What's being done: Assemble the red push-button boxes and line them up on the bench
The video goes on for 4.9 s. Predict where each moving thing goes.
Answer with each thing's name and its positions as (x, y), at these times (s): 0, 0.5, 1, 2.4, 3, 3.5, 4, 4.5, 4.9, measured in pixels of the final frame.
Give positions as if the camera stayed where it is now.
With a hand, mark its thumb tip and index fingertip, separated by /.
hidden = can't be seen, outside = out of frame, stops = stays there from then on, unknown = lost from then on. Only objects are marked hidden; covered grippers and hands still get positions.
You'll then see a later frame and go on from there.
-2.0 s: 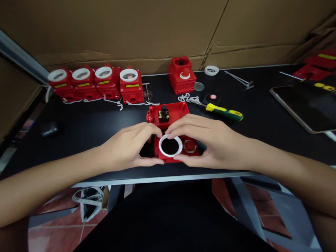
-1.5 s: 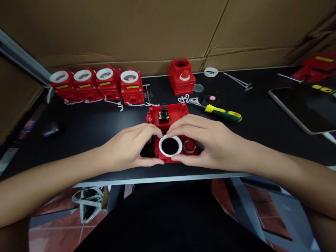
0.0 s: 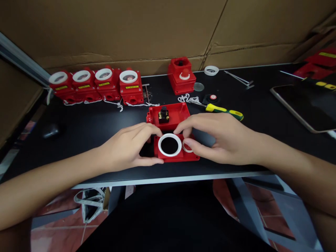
left hand: (163, 159)/(160, 139) (162, 158)/(160, 138) (163, 159)/(160, 136) (162, 160)/(161, 138) (165, 163)/(161, 134) (165, 163)/(163, 132) (163, 157)/(165, 130) (166, 162)/(164, 130) (166, 163)/(167, 131)
right hand: (184, 142)/(175, 138) (185, 139)/(175, 136) (182, 145)/(168, 134) (185, 138)/(177, 138) (178, 157)/(163, 136) (187, 149)/(162, 133) (181, 152)/(161, 143) (177, 159)/(162, 137) (179, 157)/(164, 143)

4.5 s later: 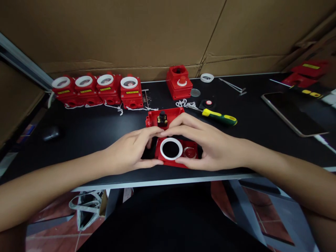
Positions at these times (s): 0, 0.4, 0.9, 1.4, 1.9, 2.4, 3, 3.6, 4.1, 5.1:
red box cover with white ring: (177, 152) (177, 153) (177, 153) (177, 154) (179, 156) (179, 159) (174, 153) (171, 150) stops
left hand: (164, 165)/(163, 133) (164, 165)/(165, 134) (164, 165)/(164, 132) (166, 167)/(162, 136) (164, 163)/(163, 132) (167, 165)/(164, 137) (165, 163)/(158, 138) (157, 159)/(158, 142) (155, 156)/(157, 141) (147, 133)/(151, 132)
right hand: (175, 162)/(161, 140) (177, 159)/(163, 145) (172, 165)/(160, 139) (175, 165)/(159, 145) (175, 165)/(160, 146) (174, 168)/(155, 147) (169, 168)/(154, 143) (192, 109)/(184, 106) (194, 105)/(183, 106) (208, 107)/(192, 110)

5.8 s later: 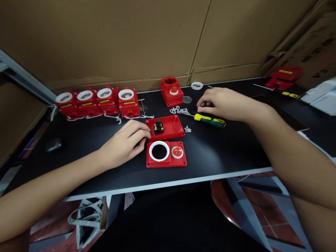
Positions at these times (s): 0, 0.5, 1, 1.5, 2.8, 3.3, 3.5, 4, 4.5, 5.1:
black button plate with red center: hidden (198, 105) (198, 108) (198, 105) (158, 123) stops
left hand: (144, 137)/(148, 140) (145, 138)/(149, 140) (146, 139)/(149, 140) (145, 140)/(151, 140) (146, 141)/(152, 141) (147, 141)/(152, 141) (146, 141)/(156, 138) (146, 141)/(158, 134) stops
right hand: (196, 110)/(196, 109) (200, 101)/(194, 106) (201, 115)/(196, 111) (196, 111)/(189, 109) (171, 126)/(164, 128) (182, 114)/(176, 114) (197, 92)/(190, 96) (183, 102)/(182, 102) (183, 100)/(185, 97) (191, 77)/(196, 87)

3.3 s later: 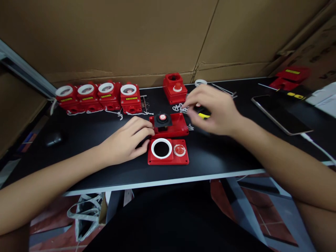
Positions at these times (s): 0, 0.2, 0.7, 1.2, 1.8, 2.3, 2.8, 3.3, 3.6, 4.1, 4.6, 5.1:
clear glass disc: (190, 97) (190, 97) (191, 98) (193, 96) (197, 99) (183, 109) (165, 113) (162, 119) stops
left hand: (149, 138)/(154, 138) (148, 138)/(158, 135) (148, 137)/(160, 131) (148, 137)/(159, 131) (148, 138)/(159, 131) (147, 139)/(160, 131) (149, 139)/(160, 131) (148, 140)/(160, 132) (148, 140)/(158, 134) (149, 139)/(156, 135) stops
right hand: (186, 111)/(180, 111) (201, 90)/(193, 94) (186, 100)/(185, 99) (186, 98)/(188, 94) (196, 74)/(201, 84) (181, 106)/(183, 104) (177, 120)/(161, 122) (174, 131)/(164, 129) (175, 130)/(163, 127) (174, 131)/(164, 127) (174, 132)/(163, 125) (177, 126)/(164, 120)

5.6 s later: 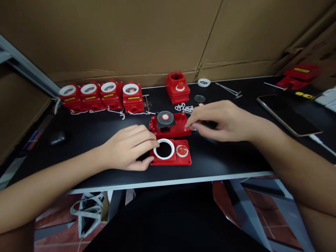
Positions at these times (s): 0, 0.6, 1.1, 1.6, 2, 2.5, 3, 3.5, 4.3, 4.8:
red box cover with white ring: (171, 152) (174, 157) (177, 158) (174, 131) (174, 121) (173, 120) (172, 124) (171, 127) (168, 129) (167, 129)
red box base with switch: (171, 127) (171, 127) (171, 127) (171, 127) (171, 127) (171, 127) (172, 136) (171, 139) (169, 142) (168, 142)
black button plate with red center: (165, 119) (165, 119) (165, 119) (165, 119) (165, 119) (165, 119) (165, 119) (165, 124) (162, 125) (162, 126)
clear glass disc: (165, 118) (165, 118) (165, 118) (165, 118) (165, 118) (165, 118) (165, 118) (165, 123) (162, 125) (161, 126)
left hand: (153, 154)/(158, 148) (160, 172)/(159, 160) (161, 171)/(161, 159) (155, 148)/(152, 118) (157, 137)/(155, 111) (156, 135)/(155, 112) (156, 136)/(157, 116) (153, 141)/(165, 125) (153, 148)/(154, 117) (153, 146)/(153, 118)
right hand: (192, 126)/(187, 132) (186, 160)/(186, 154) (186, 160)/(190, 156) (186, 135)/(188, 131) (185, 121)/(181, 117) (183, 120)/(182, 116) (183, 123)/(181, 119) (180, 128)/(176, 124) (179, 147)/(171, 123) (201, 102)/(198, 101)

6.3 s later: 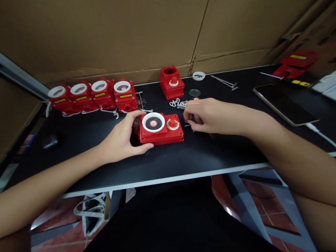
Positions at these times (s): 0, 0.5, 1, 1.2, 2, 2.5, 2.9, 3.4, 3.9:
small silver screw: (187, 121) (184, 123) (183, 131) stops
green and yellow screwdriver: (205, 121) (205, 121) (205, 121) (205, 121) (205, 121) (205, 121) (208, 112) hidden hidden
right hand: (191, 123)/(191, 124) (183, 130)/(182, 125) (182, 135)/(184, 132) (182, 135)/(183, 134) (182, 136)/(179, 133) (201, 116)/(209, 105) (211, 121)/(212, 116) (320, 28)/(262, 44) (235, 86)/(218, 81)

